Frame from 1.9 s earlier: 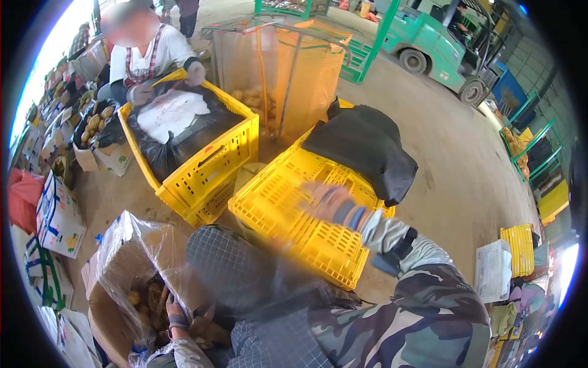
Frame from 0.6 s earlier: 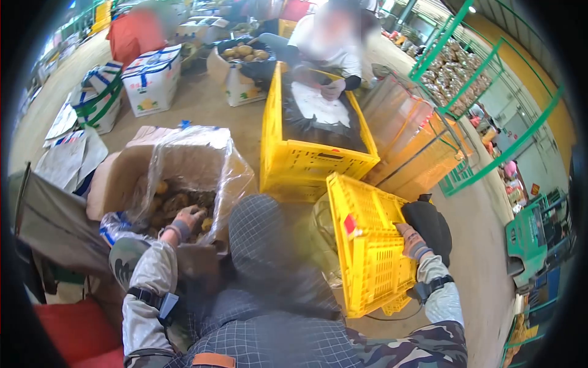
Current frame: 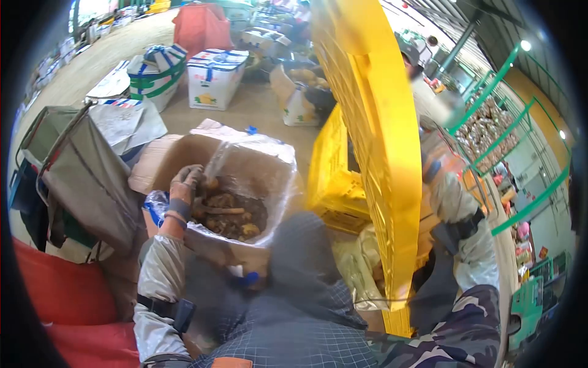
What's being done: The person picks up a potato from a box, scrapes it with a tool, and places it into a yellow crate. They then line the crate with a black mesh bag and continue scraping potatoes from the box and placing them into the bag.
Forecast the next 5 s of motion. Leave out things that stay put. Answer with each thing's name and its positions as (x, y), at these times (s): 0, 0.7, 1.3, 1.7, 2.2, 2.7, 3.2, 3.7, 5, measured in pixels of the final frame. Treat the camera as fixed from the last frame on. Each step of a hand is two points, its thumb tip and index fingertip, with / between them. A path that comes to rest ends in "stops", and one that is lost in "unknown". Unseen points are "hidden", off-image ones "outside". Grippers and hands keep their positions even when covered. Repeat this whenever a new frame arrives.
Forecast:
yellow folding plastic crate: (377, 147) (234, 150) (222, 136) (247, 147) (243, 124) (237, 128) (230, 131) (238, 134) (269, 145)
black mesh bag: (434, 290) (434, 290) (434, 290) (434, 290) (434, 290) (434, 290) (434, 290) hidden (446, 281)
left hand: (196, 170)/(198, 166) (118, 179)/(118, 174) (179, 151)/(179, 139) (205, 146)/(207, 158) (222, 175)/(222, 173) unknown
right hand: (378, 132)/(374, 113) (218, 135)/(214, 121) (233, 165)/(221, 162) (249, 143)/(245, 142) (252, 98)/(252, 78) unknown

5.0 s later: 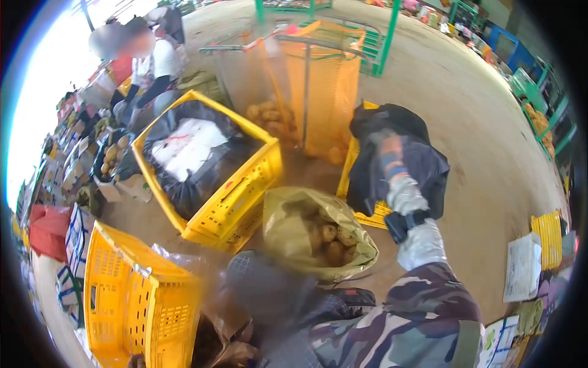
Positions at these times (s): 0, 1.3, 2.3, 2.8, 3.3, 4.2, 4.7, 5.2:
yellow folding plastic crate: (140, 302) (120, 346) stops
black mesh bag: (400, 161) outside (122, 366) outside (110, 364) (85, 347) hidden hidden
left hand: (143, 363)/(139, 357) outside unknown

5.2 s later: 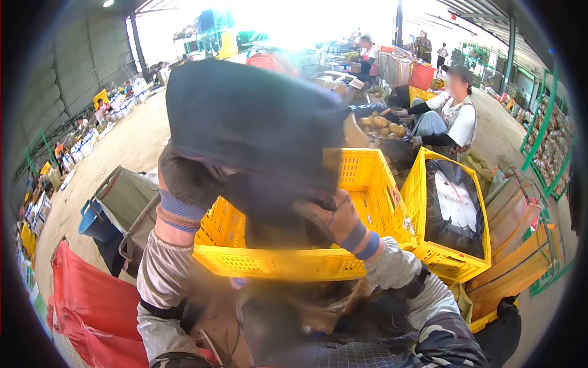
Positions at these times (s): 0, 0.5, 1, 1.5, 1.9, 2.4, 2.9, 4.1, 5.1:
black mesh bag: (259, 143) (268, 167) (295, 196) (353, 220) (336, 257) (334, 157) (321, 218) (342, 198) (340, 187)
left hand: (189, 139)/(211, 124) (222, 151)/(237, 141) (234, 153)/(237, 143) (312, 211)/(318, 195) (332, 215)/(349, 205) (209, 133)/(200, 115) (294, 228)/(271, 226) (235, 264)/(231, 254) (204, 129)/(210, 130)
right hand: (297, 207)/(295, 192) (304, 202)/(293, 160) (368, 197)/(364, 186) (405, 173)/(397, 166) (419, 290)/(407, 269) (446, 154)/(444, 141) (322, 220)/(311, 190) (407, 127)/(408, 127) (426, 113)/(420, 94)

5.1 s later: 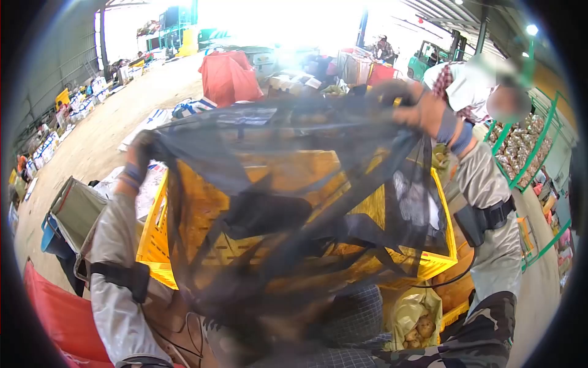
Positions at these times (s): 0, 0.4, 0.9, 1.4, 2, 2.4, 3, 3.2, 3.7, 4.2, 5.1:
black mesh bag: (289, 198) (276, 203) (263, 226) (264, 223) (256, 225) (247, 230) (254, 234) (263, 227) (275, 217) (274, 214) (269, 224)
left hand: (148, 136)/(154, 137) (148, 199)/(154, 197) (148, 160)/(140, 158) (164, 163)/(155, 162) (162, 141)/(158, 131) (171, 222)/(174, 211) (179, 244)/(184, 218) (198, 245)/(196, 235) (208, 199)/(209, 196) (190, 201)/(187, 193) (158, 288)/(153, 280)
right hand: (387, 115)/(381, 94) (362, 112)/(365, 105) (351, 159)/(348, 159) (332, 166)/(326, 163) (364, 194)/(362, 190) (338, 224)/(335, 210) (334, 269)/(324, 255) (359, 245)/(352, 235) (364, 242)/(357, 229) (360, 244)/(358, 228) (385, 230)/(380, 222)

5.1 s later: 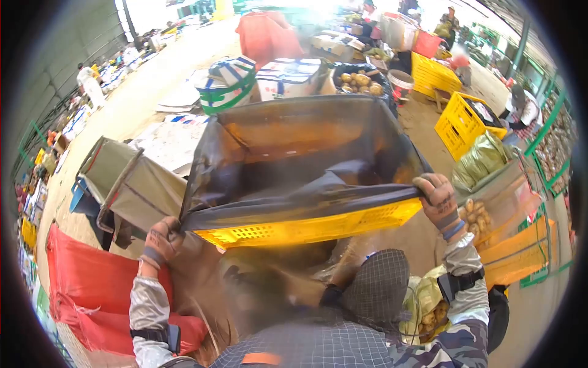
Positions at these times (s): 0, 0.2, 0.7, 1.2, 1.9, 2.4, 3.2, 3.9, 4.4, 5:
yellow folding plastic crate: (299, 179) (299, 179) (299, 179) (299, 179) (300, 176) (311, 191) (434, 145) (411, 209) stops
black mesh bag: (301, 170) (314, 171) (314, 179) (302, 176) (301, 179) (309, 193) (433, 145) (411, 208) stops
wooden-handled scraping knife: hidden hidden hidden hidden hidden hidden (304, 223) (304, 223) (303, 227) (324, 223)
left hand: (181, 235)/(178, 228) (190, 232)/(188, 223) (209, 249)/(205, 246) (170, 205)/(175, 198) (210, 229)/(213, 225) (189, 237)/(191, 229) (303, 201)/(308, 199) (289, 222)/(284, 217) (290, 233)/(285, 229) (319, 216)/(321, 213)
right hand: (423, 193)/(419, 183) (435, 196)/(435, 184) (419, 220)/(423, 210) (403, 149)/(404, 132) (258, 204)/(249, 194) (309, 111)/(314, 102) (468, 116)/(470, 114) (438, 190)/(444, 185) (399, 248)/(399, 241) (336, 231)/(332, 217)

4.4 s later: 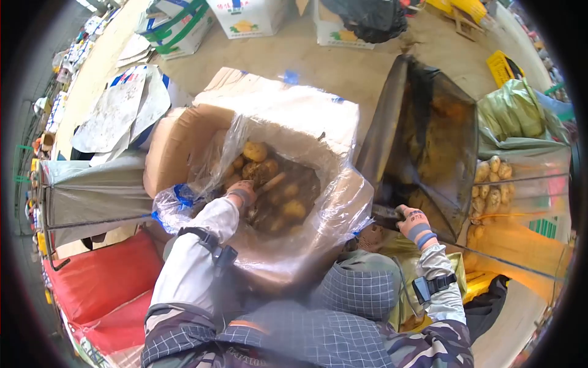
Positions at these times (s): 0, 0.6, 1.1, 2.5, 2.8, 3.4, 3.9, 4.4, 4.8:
wooden-handled scraping knife: (270, 183) (257, 233) (306, 205) (315, 242) (284, 205) (271, 215) (273, 197) (255, 188) (272, 198)
large yellow potato: (293, 211) (293, 211) hidden (285, 209) (275, 186) (279, 188) (283, 188) (278, 191) (284, 181)
left hand: (255, 192)/(249, 185) (243, 227)/(252, 215) (305, 219)/(309, 211) (250, 255)/(254, 215) (235, 236)/(227, 193) (213, 175)/(220, 174) (226, 186)/(232, 176) (227, 186)/(235, 178) (229, 186)/(231, 170)
right hand: (398, 225)/(400, 212) (276, 247)/(275, 215) (299, 214)/(315, 181) (284, 221)/(293, 201) (264, 231)/(285, 188) (247, 215)/(252, 183) (248, 209)/(266, 174) (243, 222)/(239, 177) (245, 207)/(248, 175)

